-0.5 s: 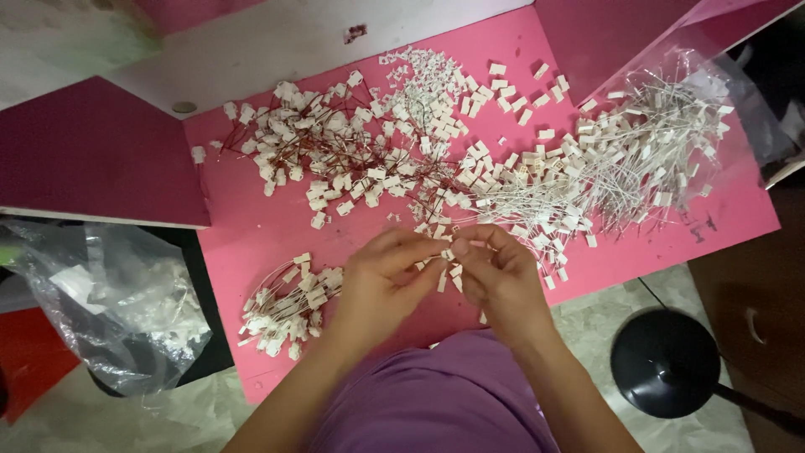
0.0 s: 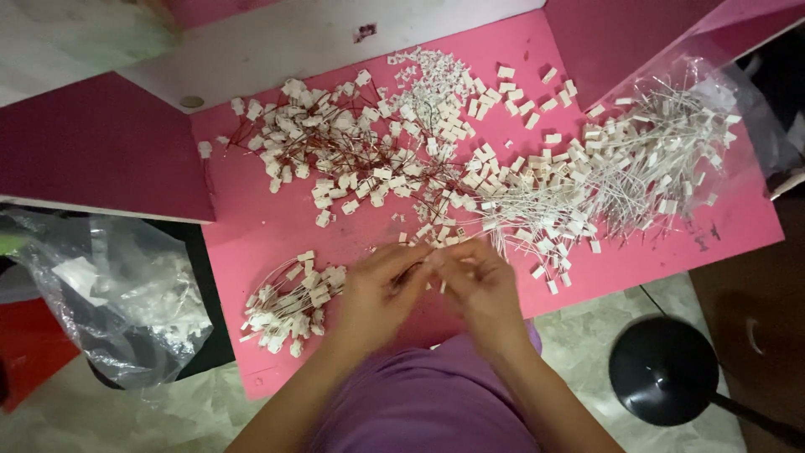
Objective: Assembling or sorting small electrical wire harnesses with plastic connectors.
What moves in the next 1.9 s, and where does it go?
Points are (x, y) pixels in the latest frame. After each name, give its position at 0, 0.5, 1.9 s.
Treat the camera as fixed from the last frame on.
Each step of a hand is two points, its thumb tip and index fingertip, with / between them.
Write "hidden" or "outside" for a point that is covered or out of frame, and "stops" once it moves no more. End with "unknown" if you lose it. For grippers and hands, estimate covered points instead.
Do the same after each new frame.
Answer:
white wire with small white connector: (440, 262) (448, 278) (481, 293)
left hand: (432, 268)/(435, 247) (327, 233)/(322, 223) (432, 249)/(448, 253)
right hand: (438, 257)/(437, 259) (450, 263)/(441, 270) (469, 269)/(458, 259)

